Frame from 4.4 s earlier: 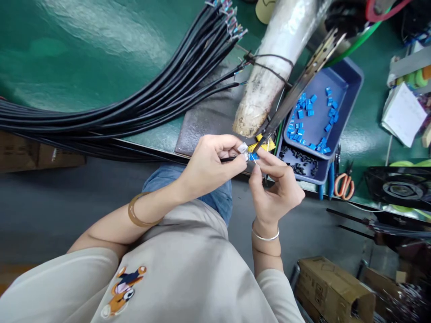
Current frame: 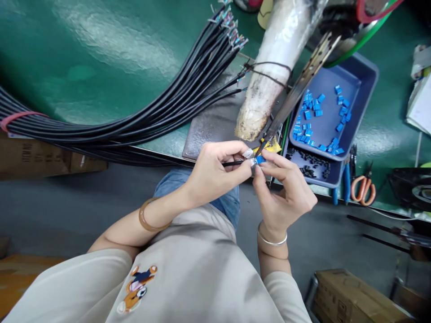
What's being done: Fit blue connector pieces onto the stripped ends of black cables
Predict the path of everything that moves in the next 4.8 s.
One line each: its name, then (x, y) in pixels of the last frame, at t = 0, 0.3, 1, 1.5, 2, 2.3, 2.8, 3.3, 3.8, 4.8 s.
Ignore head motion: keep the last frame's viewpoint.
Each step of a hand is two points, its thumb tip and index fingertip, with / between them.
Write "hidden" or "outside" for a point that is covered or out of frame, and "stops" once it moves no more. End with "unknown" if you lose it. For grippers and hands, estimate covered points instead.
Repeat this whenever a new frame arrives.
black cable with stripped end: (231, 163) (231, 165) (215, 182) (218, 182) (220, 178) (218, 173) (223, 173) (228, 162) stops
blue connector piece: (260, 160) (259, 162) (251, 182) (251, 182) (259, 175) (255, 170) (256, 168) (258, 157) (260, 155) (259, 159)
thin silver solder wire: (257, 163) (261, 167) (264, 166) (269, 167) (273, 167) (284, 169) (258, 173) (258, 167) (258, 163) (259, 167)
left hand: (252, 164)/(248, 168) (249, 167)/(248, 166) (238, 187)/(237, 188) (242, 186)/(236, 192) (245, 179)/(240, 183) (243, 177)/(237, 185) (248, 174)/(242, 181) (248, 159)/(245, 167) (249, 156)/(246, 164) (247, 160)/(243, 167)
right hand: (256, 170)/(258, 171) (260, 172)/(263, 174) (258, 177)/(260, 181) (255, 188)/(250, 175) (248, 182)/(249, 184) (292, 186)/(296, 177) (256, 180)/(260, 179) (258, 176)/(258, 178) (260, 173)/(260, 174) (258, 174)/(260, 175)

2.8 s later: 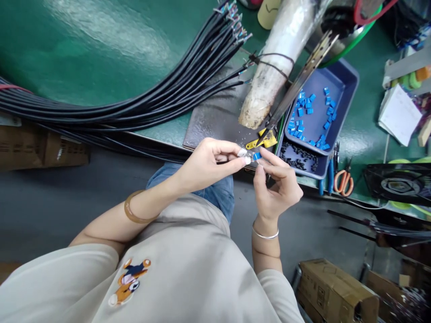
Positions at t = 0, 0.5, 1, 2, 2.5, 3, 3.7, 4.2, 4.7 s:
black cable with stripped end: (224, 161) (230, 150) (231, 147) (231, 150) (232, 149) (231, 153) (225, 156) (228, 159) (232, 150)
blue connector piece: (256, 156) (258, 146) (260, 144) (259, 148) (260, 146) (258, 151) (257, 151) (259, 152) (260, 145)
thin silver solder wire: (257, 161) (257, 155) (258, 152) (259, 155) (257, 152) (259, 157) (264, 148) (259, 158) (256, 150)
left hand: (249, 162)/(242, 169) (249, 148)/(245, 155) (250, 145)/(246, 153) (248, 149)/(243, 156) (249, 148)/(248, 153) (249, 154)/(245, 157) (245, 156)/(243, 163) (250, 160)/(246, 162) (252, 150)/(248, 154)
right hand: (255, 168)/(259, 166) (257, 164)/(258, 166) (259, 161)/(260, 161) (257, 163)/(260, 162) (257, 158)/(258, 157) (257, 162)/(259, 162) (250, 175)/(250, 173) (258, 164)/(261, 161) (257, 158)/(258, 155)

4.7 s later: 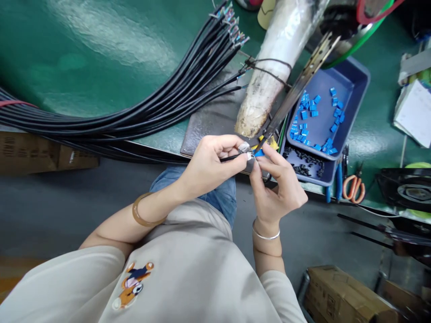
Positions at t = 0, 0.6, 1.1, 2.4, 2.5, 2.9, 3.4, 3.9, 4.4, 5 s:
black cable with stripped end: (229, 158) (228, 164) (226, 170) (228, 159) (228, 159) (229, 160) (223, 190) hidden hidden hidden
blue connector piece: (259, 153) (259, 159) (257, 168) (256, 159) (256, 157) (258, 157) (245, 201) hidden hidden hidden
black cable with stripped end: (224, 92) (224, 92) (224, 92) (224, 92) (224, 92) (224, 92) (224, 92) (224, 92) (207, 158) (219, 174)
thin silver solder wire: (254, 158) (268, 162) (282, 166) (257, 166) (256, 162) (257, 164) (281, 166) (292, 175) (321, 121) (308, 129)
left hand: (250, 158)/(246, 162) (250, 165)/(245, 170) (250, 169)/(243, 177) (250, 161)/(243, 167) (250, 159)/(244, 165) (249, 158)/(245, 165) (235, 199)/(236, 206) (212, 124)/(209, 116) (216, 176)/(218, 161) (237, 187)/(234, 181)
right hand: (255, 166)/(257, 163) (266, 170)/(269, 166) (284, 175)/(285, 171) (254, 169)/(257, 172) (253, 166)/(257, 169) (253, 167)/(256, 170) (279, 174)/(282, 179) (298, 212)/(285, 210) (314, 169)/(313, 172) (318, 160)/(319, 161)

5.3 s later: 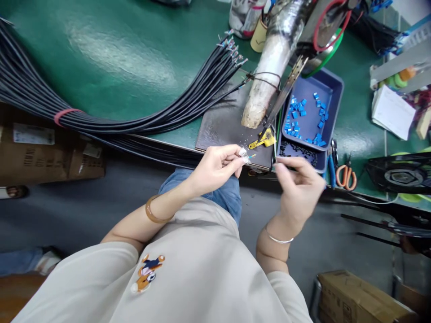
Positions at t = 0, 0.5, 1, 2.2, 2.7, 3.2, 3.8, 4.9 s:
black cable with stripped end: (230, 159) (229, 162) (225, 157) (242, 164) (235, 158) (237, 158) (239, 161) (248, 181)
thin silver solder wire: (275, 144) (262, 148) (269, 148) (271, 141) (264, 145) (265, 141) (266, 143) (292, 152)
left hand: (249, 159)/(244, 168) (254, 167)/(241, 173) (244, 159)/(241, 158) (251, 165)/(251, 169) (251, 160)/(248, 160) (253, 161)/(250, 165) (254, 162)/(252, 164) (250, 178)/(248, 185)
right hand: (277, 162)/(278, 159) (250, 161)/(248, 163) (261, 167)/(259, 164) (260, 164)/(259, 166) (257, 161)/(255, 162) (261, 158)/(258, 156) (260, 158)/(258, 156) (317, 175)/(322, 169)

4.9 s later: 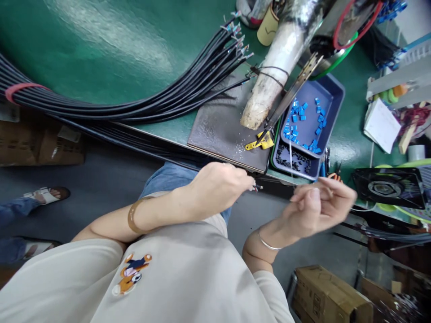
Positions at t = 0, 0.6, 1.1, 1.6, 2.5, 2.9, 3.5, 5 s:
black cable with stripped end: (241, 184) (218, 154) (226, 161) (230, 153) (234, 153) (236, 150) (238, 142) (237, 143)
blue connector piece: hidden hidden (297, 129) (308, 149) (258, 156) (255, 152) (258, 145) (257, 145)
thin silver solder wire: (291, 160) (299, 118) (309, 111) (299, 122) (266, 162) (256, 158) (259, 153) (257, 153)
left hand: (244, 182)/(241, 189) (236, 158)/(235, 150) (249, 168)/(241, 166) (251, 161)/(245, 161) (250, 159)/(245, 163) (252, 156)/(245, 160) (254, 151)/(248, 153) (252, 151)/(247, 154)
right hand: (315, 187)/(320, 181) (298, 129)/(301, 132) (294, 129)/(301, 130) (306, 148)/(312, 156) (265, 167)/(267, 167) (256, 164)/(257, 168) (259, 159)/(261, 163) (257, 159)/(260, 163)

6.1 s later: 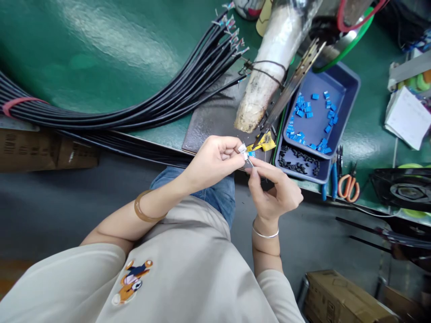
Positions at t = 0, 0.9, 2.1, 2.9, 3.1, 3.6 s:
left hand: (247, 159)/(241, 166) (248, 153)/(243, 157) stops

